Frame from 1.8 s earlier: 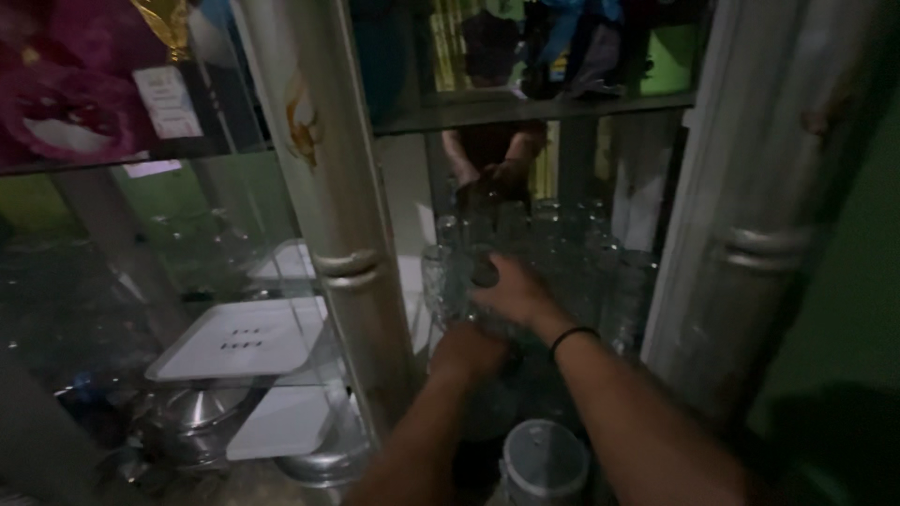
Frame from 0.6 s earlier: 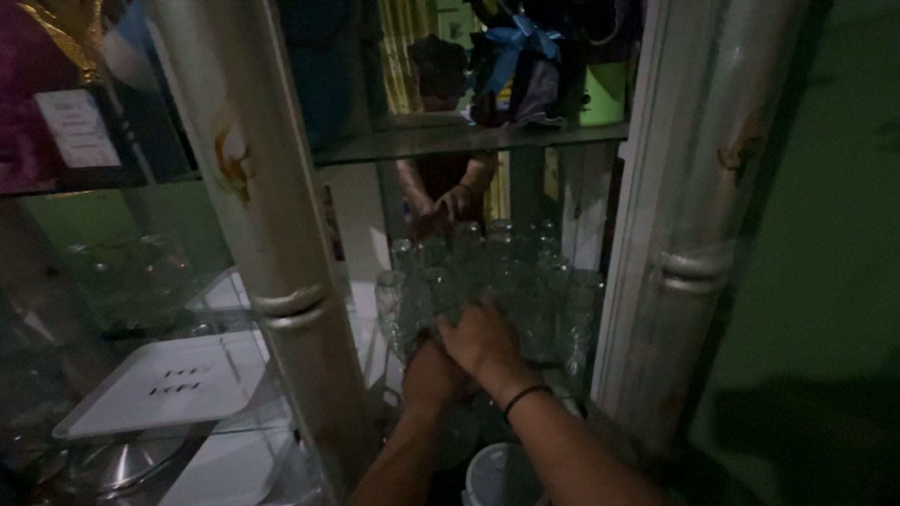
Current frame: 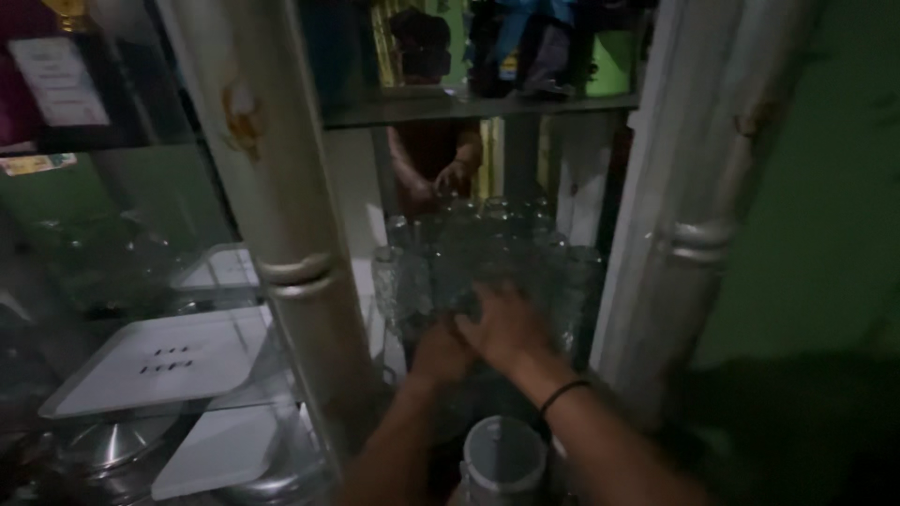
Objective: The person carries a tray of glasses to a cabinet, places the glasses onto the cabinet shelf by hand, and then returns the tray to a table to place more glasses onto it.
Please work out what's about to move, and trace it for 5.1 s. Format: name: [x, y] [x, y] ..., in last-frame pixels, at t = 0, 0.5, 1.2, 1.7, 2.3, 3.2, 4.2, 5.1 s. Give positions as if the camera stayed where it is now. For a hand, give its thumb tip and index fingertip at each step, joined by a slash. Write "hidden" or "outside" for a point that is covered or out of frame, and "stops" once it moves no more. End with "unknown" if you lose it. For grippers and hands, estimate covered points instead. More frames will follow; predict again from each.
clear patterned drinking glass: hidden [516, 304] [550, 308] [548, 302] [547, 295] [558, 302] stops
left hand: [484, 334]/[460, 315] [513, 354]/[494, 337] [557, 338]/[552, 333] [574, 321]/[564, 310] [508, 308]/[500, 307] [503, 322]/[470, 296] [485, 321]/[458, 293] [501, 321]/[459, 308]
right hand: [459, 320]/[479, 284] [480, 330]/[505, 302] [546, 328]/[568, 315] [568, 310]/[575, 290] [548, 292]/[555, 268] [545, 365]/[553, 353] [533, 357]/[547, 359] [533, 376]/[550, 373]

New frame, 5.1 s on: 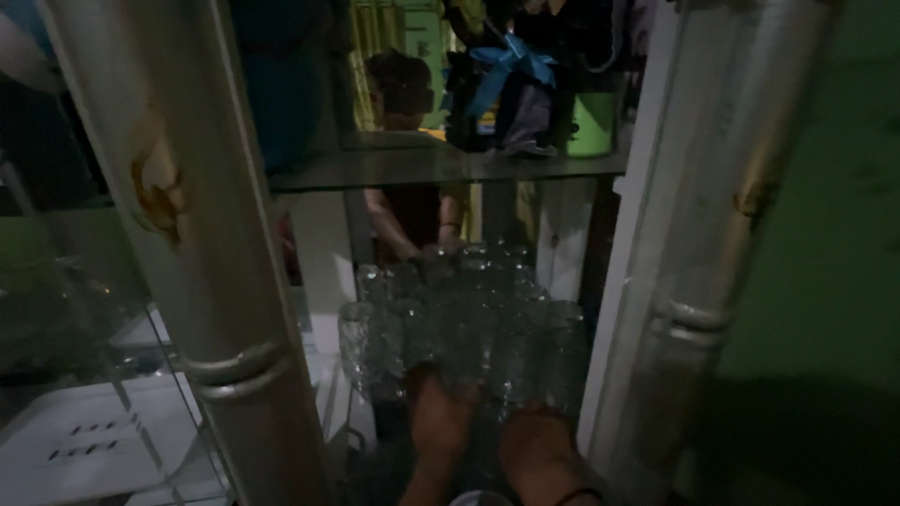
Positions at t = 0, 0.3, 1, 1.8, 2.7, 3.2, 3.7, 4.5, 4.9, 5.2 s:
clear patterned drinking glass: [463, 357] [461, 352] [451, 344] [450, 344] [450, 344] [450, 344] [450, 344] [450, 344] hidden hidden
clear patterned drinking glass: [534, 368] [528, 364] [515, 359] [518, 357] [518, 357] [518, 357] [518, 357] [518, 357] hidden hidden
left hand: [478, 384]/[433, 367] [476, 378]/[434, 358] [459, 367]/[424, 349] [444, 370]/[434, 371] [406, 364]/[373, 349] [433, 378]/[423, 363] [451, 367]/[427, 337] [458, 385]/[458, 380] [452, 367]/[430, 349] [450, 406]/[428, 380]
right hand: [514, 447]/[532, 441] [513, 446]/[533, 435] [509, 448]/[533, 430] [517, 470]/[530, 437] [461, 417]/[458, 409] [460, 432]/[469, 441] [462, 438]/[470, 446] [465, 433]/[466, 439] [463, 431]/[468, 434] [467, 392]/[474, 393]

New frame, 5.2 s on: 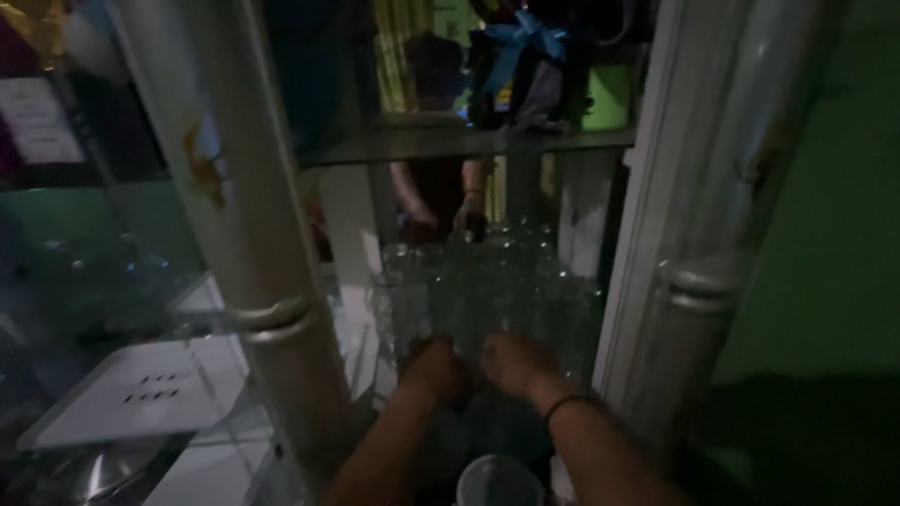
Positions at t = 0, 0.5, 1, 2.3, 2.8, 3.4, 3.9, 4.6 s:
left hand: [465, 374]/[445, 350] [433, 402]/[418, 381] outside unknown
right hand: [481, 362]/[489, 363] [455, 393]/[466, 319] outside unknown

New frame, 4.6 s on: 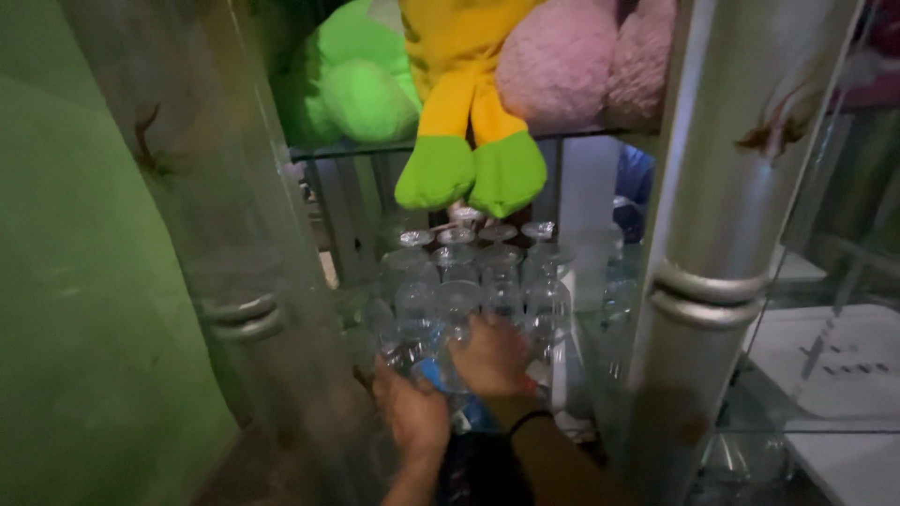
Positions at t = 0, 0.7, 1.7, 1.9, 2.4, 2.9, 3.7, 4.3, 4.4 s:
clear ribbed glass vase: [461, 326] [412, 308] [406, 320] stops
clear ribbed glass vase: [548, 298] [548, 298] [538, 290] [542, 292] [545, 287] [470, 315] [465, 312] [456, 319] [456, 319]
left hand: [421, 374]/[375, 353] [426, 387]/[376, 362] [535, 355]/[522, 327] [564, 337]/[551, 316] [565, 325]/[551, 317] [460, 303]/[465, 315] [470, 343]/[442, 311] [598, 314]/[588, 283] [608, 310]/[599, 281]
right hand: [451, 339]/[473, 320] [412, 328]/[439, 309] [508, 313]/[523, 302] [536, 314]/[544, 289] [540, 293]/[550, 252] [450, 304]/[462, 296] [449, 296]/[458, 284] [512, 319]/[535, 294] [504, 310]/[541, 291]

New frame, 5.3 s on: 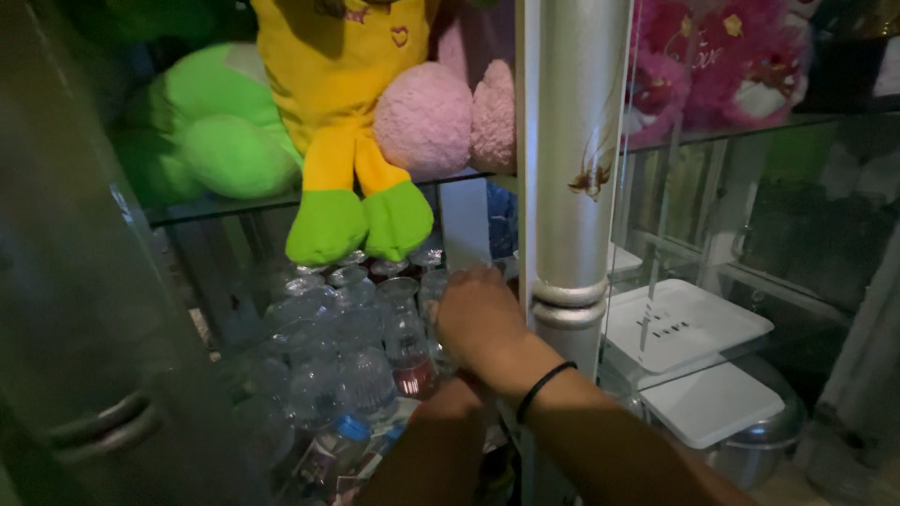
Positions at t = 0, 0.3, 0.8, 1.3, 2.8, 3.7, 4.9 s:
left hand: [502, 302]/[498, 290] [479, 306]/[481, 298] [431, 333]/[437, 316] [406, 360]/[419, 323] outside [772, 448]/[714, 403] [647, 416]/[616, 397]
right hand: [429, 310]/[461, 296] [452, 311]/[462, 301] [449, 341]/[453, 326] [416, 343]/[423, 307] outside [689, 384]/[684, 350] [693, 380]/[676, 366]

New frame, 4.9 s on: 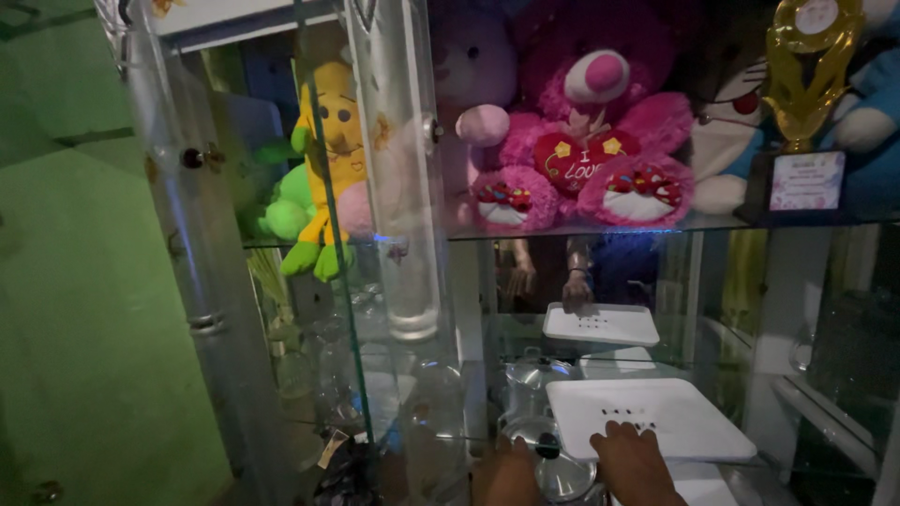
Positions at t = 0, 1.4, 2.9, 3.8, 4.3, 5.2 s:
white plastic tray with black lettering: [636, 419] outside [143, 359] [333, 275] [404, 276] [452, 316]
left hand: [532, 472]/[519, 447] outside [89, 367]/[95, 367] [303, 266]/[307, 263] [382, 272]/[390, 272] [440, 307]/[447, 306]
right hand: [606, 464]/[598, 446] outside [155, 374]/[178, 371] [341, 280]/[346, 282] [404, 275]/[409, 276] [450, 323]/[454, 326]

